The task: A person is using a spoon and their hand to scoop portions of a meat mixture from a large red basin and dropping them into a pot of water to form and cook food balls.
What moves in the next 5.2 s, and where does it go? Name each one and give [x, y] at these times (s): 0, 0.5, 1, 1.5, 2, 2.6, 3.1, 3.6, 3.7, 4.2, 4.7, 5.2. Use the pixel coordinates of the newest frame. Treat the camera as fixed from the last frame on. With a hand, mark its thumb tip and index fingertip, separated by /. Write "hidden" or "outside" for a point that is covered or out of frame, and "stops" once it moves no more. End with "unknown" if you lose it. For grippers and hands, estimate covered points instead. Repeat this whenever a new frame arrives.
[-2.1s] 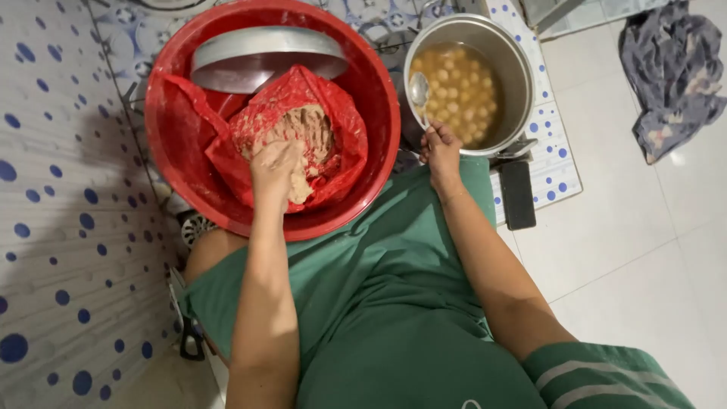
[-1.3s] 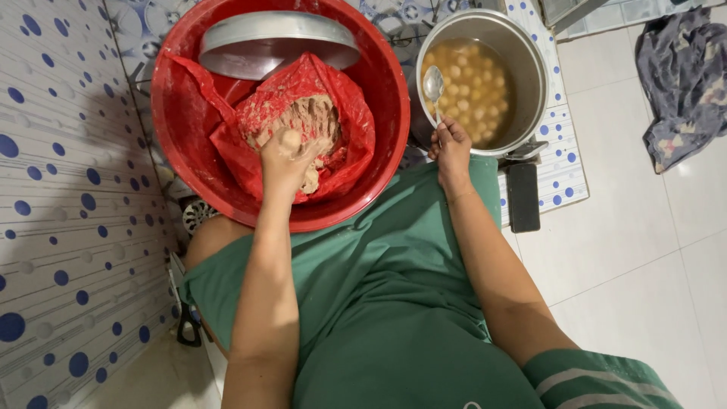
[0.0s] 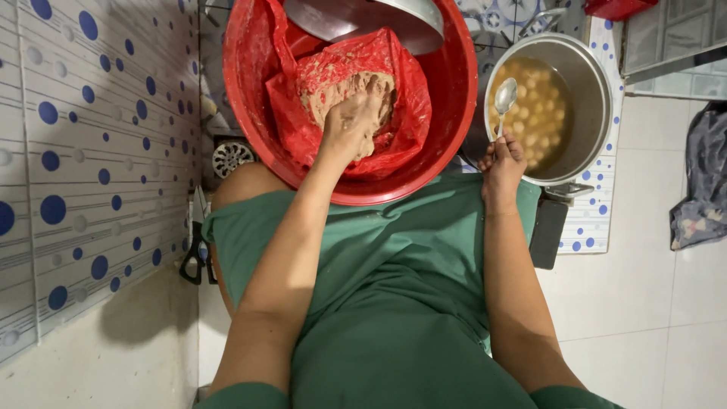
metal spoon: [503, 106] [503, 106] [505, 105] [503, 104] [504, 103] [503, 103] [473, 100] [403, 86] [399, 83] [382, 93] [381, 121] [519, 110]
handful of meat paste: [363, 127] [365, 129] [367, 122] [372, 120] [374, 111] [374, 114] [374, 104] [374, 110] [373, 109] [372, 109] [362, 112] [355, 114]
raw meatball: hidden hidden hidden hidden hidden [371, 97] [372, 96] [372, 96] [371, 94] [371, 96] [369, 113] [515, 99]
left hand: [375, 102]/[374, 112] [385, 126]/[376, 119] [389, 104]/[382, 106] [398, 116]/[385, 101] [379, 82]/[376, 118] [398, 107]/[370, 113] [405, 98]/[396, 98] [400, 109]/[385, 107] [394, 106]/[362, 108] [385, 107]/[380, 108] [379, 113]/[374, 113] [363, 121]/[363, 120]
right hand: [502, 138]/[499, 129] [502, 138]/[500, 128] [503, 137]/[501, 129] [501, 135]/[496, 127] [501, 136]/[497, 128] [501, 135]/[497, 128] [484, 138]/[477, 130] [439, 124]/[426, 107] [437, 122]/[424, 104] [416, 129]/[401, 110] [409, 143]/[398, 136] [530, 136]/[525, 134]

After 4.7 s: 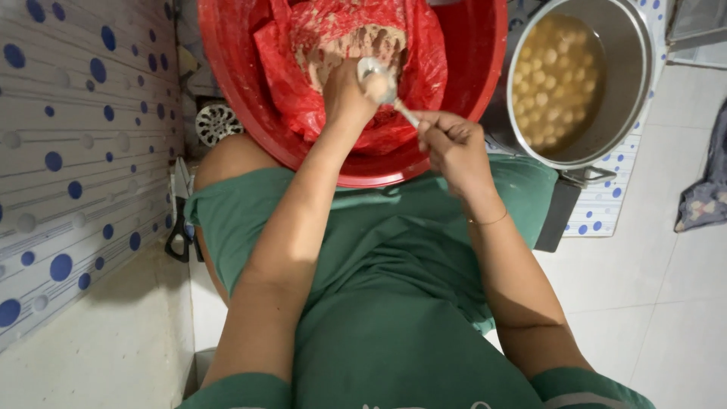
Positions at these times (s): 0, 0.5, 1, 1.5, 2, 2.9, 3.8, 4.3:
metal spoon: [390, 97] [548, 84] [597, 64] [594, 50] [528, 53] [506, 54] [520, 69] [483, 112]
handful of meat paste: [367, 78] [358, 79] [356, 88] [346, 73] [338, 71] [336, 84] [356, 115] [342, 111]
raw meatball: [376, 85] [545, 69] [591, 56] hidden hidden hidden hidden hidden
left hand: [386, 81]/[381, 81] [367, 88]/[367, 87] [363, 97]/[359, 101] [363, 74]/[356, 78] [362, 111]/[361, 84] [348, 107]/[346, 84] [348, 58]/[363, 79] [336, 61]/[339, 84]
right hand: [421, 125]/[408, 115] [557, 115]/[551, 112] [597, 91]/[596, 82] [583, 92]/[580, 89] [526, 96]/[523, 88] [505, 92]/[501, 81] [515, 103]/[511, 93] [481, 153]/[480, 143]

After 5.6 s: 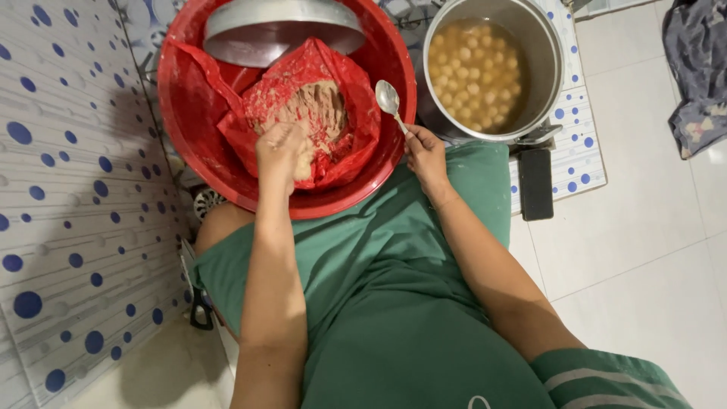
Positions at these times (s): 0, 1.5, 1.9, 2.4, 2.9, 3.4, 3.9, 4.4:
metal spoon: [393, 108] [393, 109] [392, 110] [391, 110] [388, 111] [389, 110] [388, 110] [351, 114]
left hand: [300, 124]/[300, 135] [325, 141]/[313, 132] [326, 136]/[310, 147] [330, 141]/[316, 128] [335, 132]/[308, 149] [327, 141]/[313, 125] [322, 130]/[299, 141] [323, 134]/[313, 125]
right hand: [407, 133]/[399, 127] [408, 135]/[400, 128] [407, 136]/[399, 129] [407, 135]/[399, 129] [407, 136]/[399, 130] [406, 135]/[399, 130] [406, 136]/[398, 129] [383, 141]/[369, 128]

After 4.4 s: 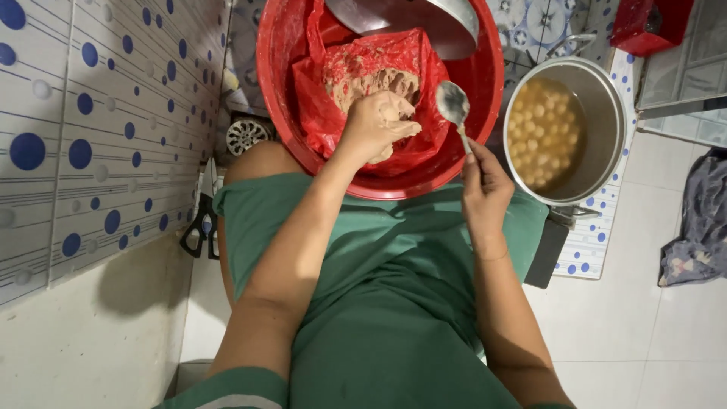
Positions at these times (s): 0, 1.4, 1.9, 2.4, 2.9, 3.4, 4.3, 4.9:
metal spoon: [457, 116] [407, 133] [511, 151] [552, 165] [422, 165] [402, 165] [475, 142] [477, 132]
handful of meat paste: [384, 134] hidden [368, 146] [375, 141] [384, 142] [396, 138] [348, 107] [344, 113]
raw meatball: [387, 111] [394, 122] [508, 141] hidden hidden hidden hidden hidden
left hand: [415, 122]/[407, 109] [388, 125]/[387, 120] [386, 117]/[369, 104] [386, 109]/[361, 105] [396, 103]/[379, 109] [403, 100]/[402, 97] [370, 87]/[353, 83] [341, 67]/[341, 93]
right hand: [474, 155]/[467, 137] [430, 159]/[419, 151] [525, 180]/[521, 170] [559, 185]/[556, 178] [438, 186]/[434, 177] [421, 187]/[411, 179] [474, 179]/[474, 172] [475, 163]/[474, 153]

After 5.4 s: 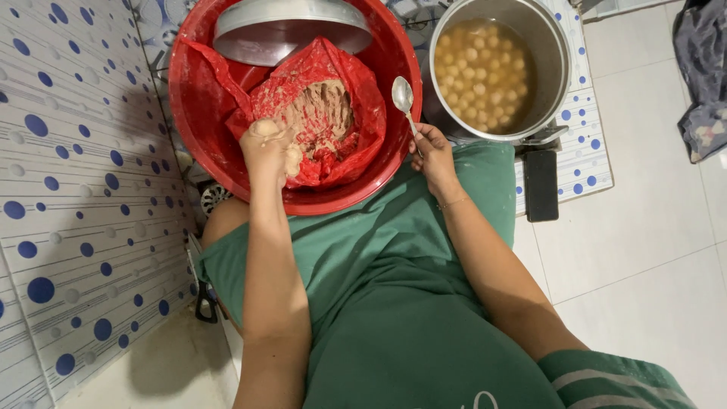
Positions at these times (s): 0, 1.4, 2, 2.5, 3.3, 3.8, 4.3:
metal spoon: [406, 106] [404, 106] [403, 106] [403, 106] [396, 103] [314, 116] [303, 126]
handful of meat paste: [284, 151] [308, 142] [315, 148] [302, 157] [306, 152] [315, 160] [326, 156]
left hand: [298, 130]/[285, 127] [314, 124]/[306, 115] [321, 127]/[313, 137] [317, 119]/[315, 132] [318, 123]/[313, 129] [334, 134]/[322, 128] [341, 127]/[327, 137]
right hand: [417, 134]/[412, 127] [416, 133]/[412, 127] [415, 133]/[411, 127] [415, 134]/[410, 127] [414, 134]/[410, 124] [354, 134]/[341, 127] [342, 147]/[330, 143]

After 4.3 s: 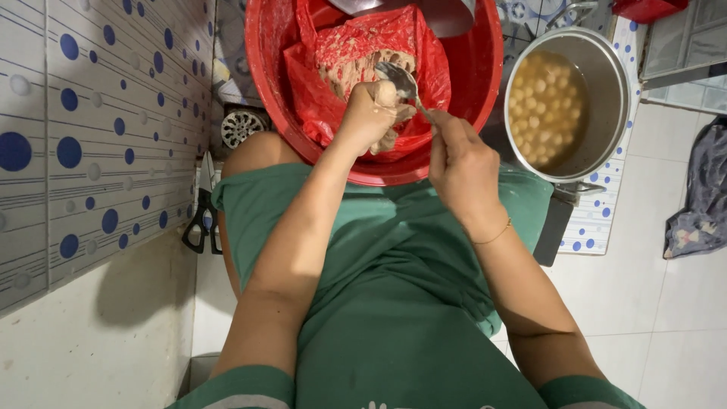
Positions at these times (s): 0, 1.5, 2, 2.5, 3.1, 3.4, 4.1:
metal spoon: [408, 91] [554, 77] [572, 71] [437, 126] [419, 145] [428, 139] [502, 125]
handful of meat paste: [386, 130] [378, 117] [378, 119] [382, 122] [408, 113] [410, 111] [356, 93]
raw meatball: [386, 92] [545, 73] hidden hidden hidden hidden hidden
left hand: [415, 107]/[396, 110] [383, 110]/[366, 109] [388, 104]/[384, 112] [400, 91]/[381, 90] [437, 122]/[429, 112] [429, 115]/[421, 108] [379, 88]/[367, 90]
right hand: [437, 129]/[428, 120] [558, 101]/[554, 93] [565, 97]/[564, 94] [458, 155]/[451, 142] [435, 161]/[426, 156] [446, 155]/[437, 149] [513, 153]/[508, 143]

